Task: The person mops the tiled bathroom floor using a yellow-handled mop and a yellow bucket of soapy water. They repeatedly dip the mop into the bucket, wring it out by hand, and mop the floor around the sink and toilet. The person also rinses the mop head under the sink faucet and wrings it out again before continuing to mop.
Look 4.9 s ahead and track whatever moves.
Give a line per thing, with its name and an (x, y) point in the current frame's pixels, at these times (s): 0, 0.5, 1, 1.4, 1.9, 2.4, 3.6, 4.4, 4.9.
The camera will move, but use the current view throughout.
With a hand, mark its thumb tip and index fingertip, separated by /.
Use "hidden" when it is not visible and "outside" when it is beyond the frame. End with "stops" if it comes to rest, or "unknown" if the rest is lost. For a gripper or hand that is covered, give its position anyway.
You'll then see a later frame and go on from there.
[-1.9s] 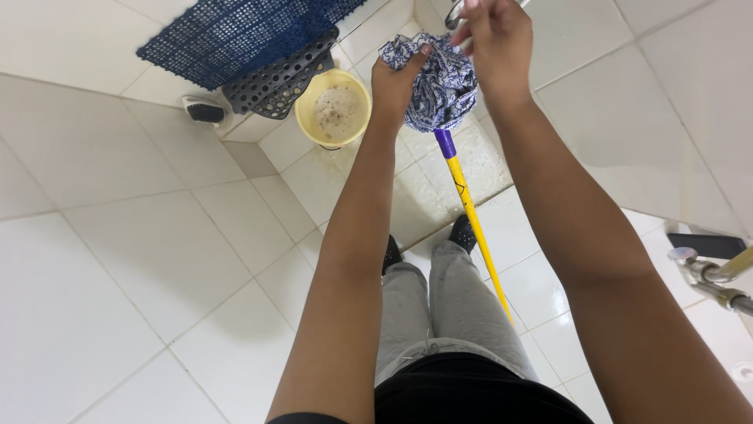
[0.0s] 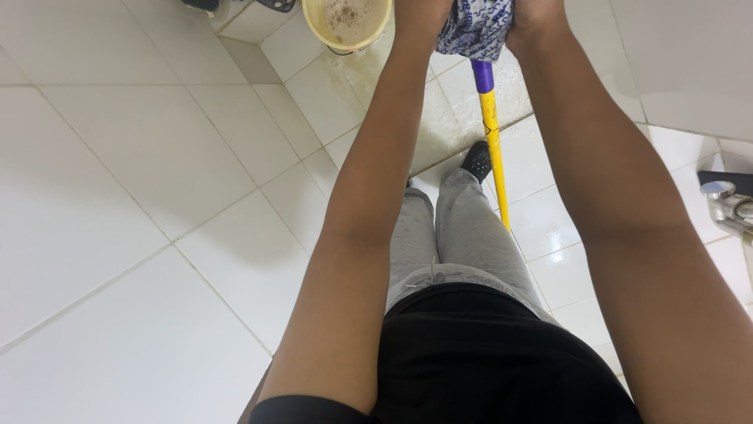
yellow-handled string mop: hidden (491, 119) (482, 117) (471, 123) (469, 118) (469, 135) (466, 113) (478, 86) (497, 138)

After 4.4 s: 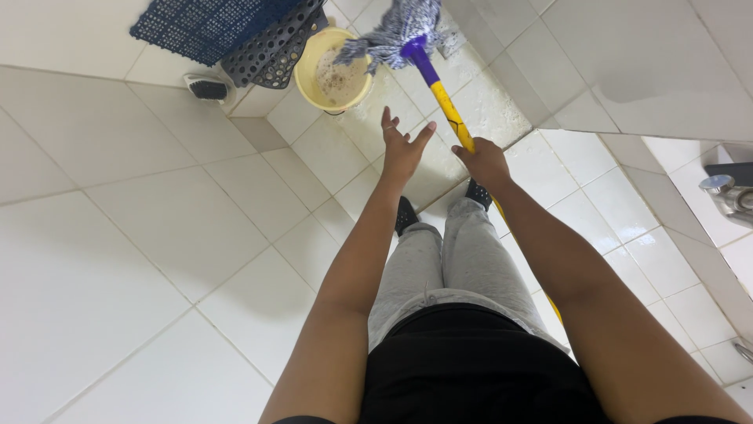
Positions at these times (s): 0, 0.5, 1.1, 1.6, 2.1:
yellow-handled string mop: (453, 118) (482, 160) (504, 196) (502, 264) (517, 307)
left hand: (432, 124)/(380, 110) (452, 172)/(448, 135) (492, 192)/(502, 179) (442, 205)/(450, 198) (424, 214)/(426, 200)
right hand: (452, 149)/(470, 160) (475, 184)/(490, 200) (504, 206)/(506, 210) (558, 320)/(584, 312) (578, 405)/(605, 409)

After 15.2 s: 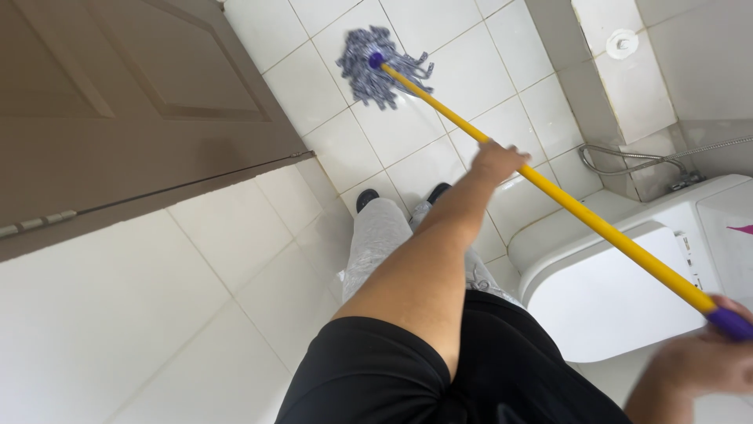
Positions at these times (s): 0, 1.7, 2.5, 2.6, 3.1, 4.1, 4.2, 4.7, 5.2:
yellow-handled string mop: (529, 174) (366, 1) outside outside outside outside outside outside outside
left hand: (519, 165)/(523, 158) outside outside outside outside outside outside outside outside
right hand: (752, 327)/(734, 307) (509, 256)/(512, 239) outside outside outside outside outside outside outside

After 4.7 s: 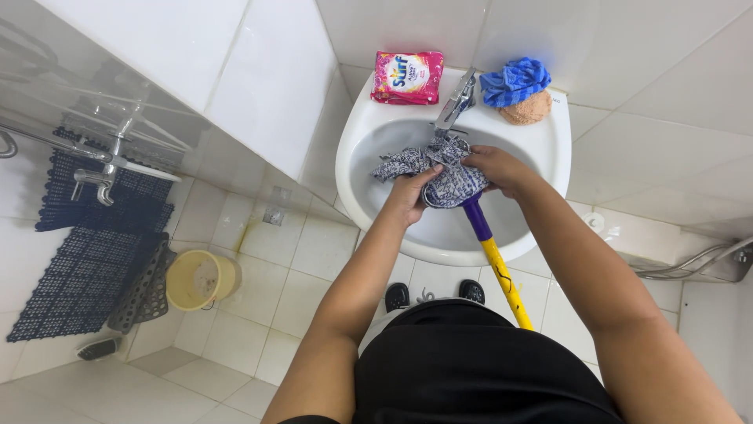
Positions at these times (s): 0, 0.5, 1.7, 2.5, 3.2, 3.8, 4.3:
yellow-handled string mop: (488, 245) (484, 226) (486, 226) (480, 225) (480, 226) (484, 234) (480, 240)
left hand: (438, 168)/(438, 160) (435, 156)/(429, 147) (428, 160)/(424, 152) (412, 161)/(411, 156) (415, 152)/(415, 156) (412, 147)/(413, 160) (435, 159)/(416, 151)
right hand: (462, 161)/(456, 158) (458, 128)/(480, 115) (447, 150)/(457, 139) (424, 154)/(427, 140) (441, 138)/(437, 130) (449, 152)/(440, 140) (443, 157)/(441, 139)

